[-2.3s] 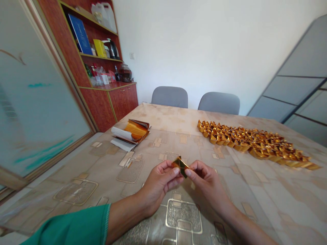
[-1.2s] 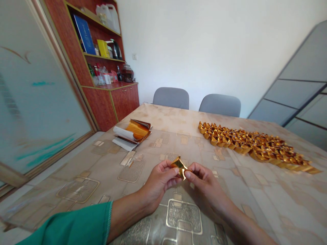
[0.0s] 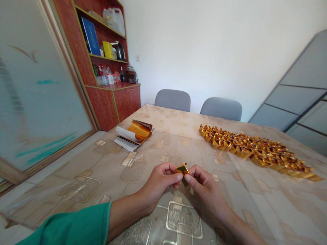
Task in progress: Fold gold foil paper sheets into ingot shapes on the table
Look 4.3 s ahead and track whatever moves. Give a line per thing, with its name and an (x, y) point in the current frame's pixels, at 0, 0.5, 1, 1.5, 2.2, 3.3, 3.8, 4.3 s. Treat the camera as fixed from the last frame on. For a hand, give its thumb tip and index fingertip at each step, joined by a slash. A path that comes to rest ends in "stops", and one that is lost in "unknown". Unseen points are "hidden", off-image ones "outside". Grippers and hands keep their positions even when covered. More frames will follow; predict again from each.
folded gold foil ingot: (183, 171) (189, 188) (189, 192) (183, 171) (187, 167) (191, 183) (191, 192) (193, 192)
left hand: (185, 175)/(178, 175) (191, 187)/(182, 187) (192, 190)/(183, 189) (183, 174)/(177, 173) (183, 170)/(179, 171) (190, 183)/(189, 183) unknown
right hand: (186, 175)/(188, 183) (187, 176)/(190, 185) (184, 178)/(188, 185) (183, 181)/(181, 182) (189, 171)/(191, 180) (194, 178)/(186, 185) (198, 187)/(192, 191) (199, 186)/(196, 188)

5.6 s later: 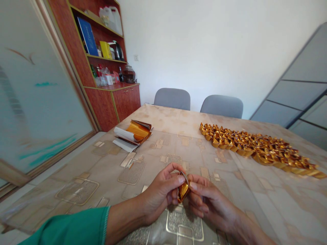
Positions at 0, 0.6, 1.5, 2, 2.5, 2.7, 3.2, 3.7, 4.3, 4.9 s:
folded gold foil ingot: (183, 188) (184, 184) (183, 184) (186, 173) (186, 178) (182, 184) (181, 182) (180, 183) (180, 182) (186, 180)
left hand: (186, 177)/(182, 176) (187, 185)/(185, 175) (186, 176)/(183, 177) (178, 168)/(183, 167) (182, 177)/(181, 166) (185, 184)/(183, 176) (186, 179)/(183, 172) stops
right hand: (190, 183)/(188, 189) (191, 183)/(189, 184) (191, 185)/(187, 185) (194, 180)/(191, 180) (188, 187)/(188, 189) (192, 181)/(185, 188) (189, 188)/(186, 191) (187, 192)/(183, 194) (186, 191)/(183, 192) (194, 184)/(186, 185)

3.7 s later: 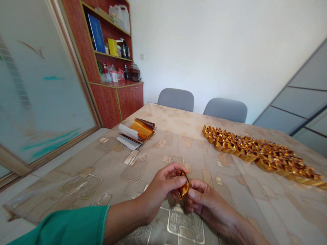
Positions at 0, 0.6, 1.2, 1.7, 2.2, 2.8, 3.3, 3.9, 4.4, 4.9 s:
folded gold foil ingot: (184, 184) (183, 184) (190, 182) (193, 192) (194, 191) (192, 185) (188, 173) (218, 157) (264, 171) (259, 163)
left hand: (189, 179)/(188, 175) (189, 183)/(187, 174) (188, 181)/(189, 173) (195, 189)/(192, 183) (194, 188)/(191, 184) (189, 180)/(188, 176) (185, 175)/(179, 168) (180, 169)/(181, 168) (183, 176)/(183, 174) (183, 178)/(183, 177)
right hand: (191, 194)/(186, 195) (190, 193)/(186, 193) (198, 186)/(189, 186) (190, 186)/(184, 193) (191, 182)/(184, 192) (197, 178)/(186, 190) (189, 186)/(189, 173) (221, 163)/(220, 160) (262, 172)/(262, 174) (257, 165)/(257, 167)

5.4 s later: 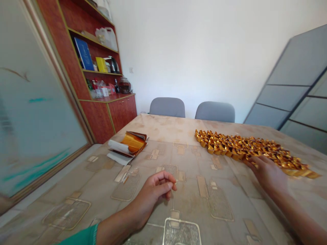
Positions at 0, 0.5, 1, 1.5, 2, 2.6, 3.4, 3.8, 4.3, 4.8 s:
gold foil sheet with white back: (130, 142) (130, 142) (127, 144) (147, 145) (194, 185) (185, 198) (183, 185) stops
left hand: (174, 185)/(173, 183) (120, 145)/(131, 139) (118, 146)/(123, 148) (134, 146)/(141, 147) (174, 195)/(185, 198) (172, 198)/(179, 204) (170, 189)/(176, 186) (170, 199)/(179, 191) (176, 208)/(180, 192) (175, 211)/(182, 194)
right hand: (247, 161)/(248, 164) (206, 170)/(204, 173) (194, 182)/(193, 188) (197, 174)/(193, 171) (200, 176)/(194, 172) (195, 218)/(182, 214) (193, 185)/(197, 191) (194, 180)/(199, 189) (193, 181)/(199, 188) (192, 179)/(199, 187)

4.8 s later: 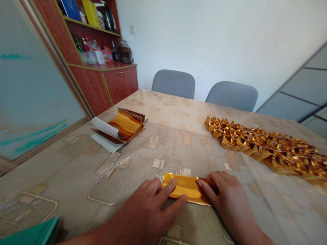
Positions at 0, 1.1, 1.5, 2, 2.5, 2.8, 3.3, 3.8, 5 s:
gold foil sheet with white back: (186, 189) (189, 187) (190, 189) (190, 189) (191, 189) (191, 191) (190, 191) (187, 187) (190, 199)
left hand: (174, 218)/(185, 198) (177, 218)/(185, 200) (173, 225)/(183, 207) (153, 220)/(168, 203) (183, 239)/(185, 211) (171, 223)/(173, 215) (173, 203)/(168, 207) (173, 190)/(172, 194) (172, 200)/(167, 200)
right hand: (200, 180)/(207, 188) (189, 213)/(185, 201) (202, 229)/(196, 206) (207, 223)/(199, 206) (209, 221)/(200, 207) (221, 219)/(210, 214) (210, 218)/(200, 206) (192, 201)/(195, 198) (190, 206)/(193, 222)

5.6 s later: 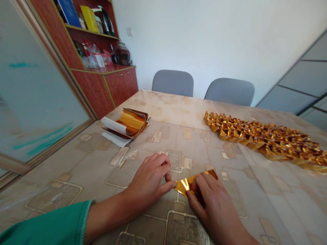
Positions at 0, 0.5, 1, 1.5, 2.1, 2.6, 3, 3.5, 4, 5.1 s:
gold foil sheet with white back: (192, 183) (190, 183) (191, 182) (189, 183) (192, 179) (189, 176) (194, 173) (196, 195) (188, 213) (183, 190)
left hand: (173, 183)/(169, 183) (175, 179)/(179, 180) (179, 208)/(189, 199) (177, 204)/(185, 198) (182, 179)/(177, 183) (180, 171)/(173, 175) (198, 182)/(199, 183) (192, 175)/(189, 167) (191, 186)/(191, 159) (173, 201)/(171, 205)
right hand: (191, 189)/(193, 195) (191, 188)/(188, 188) (192, 189)/(187, 186) (194, 191)/(187, 187) (191, 187)/(189, 188) (196, 183)/(195, 186) (199, 183)/(194, 176) (204, 180)/(198, 163) (196, 201)/(185, 200) (190, 195)/(192, 203)

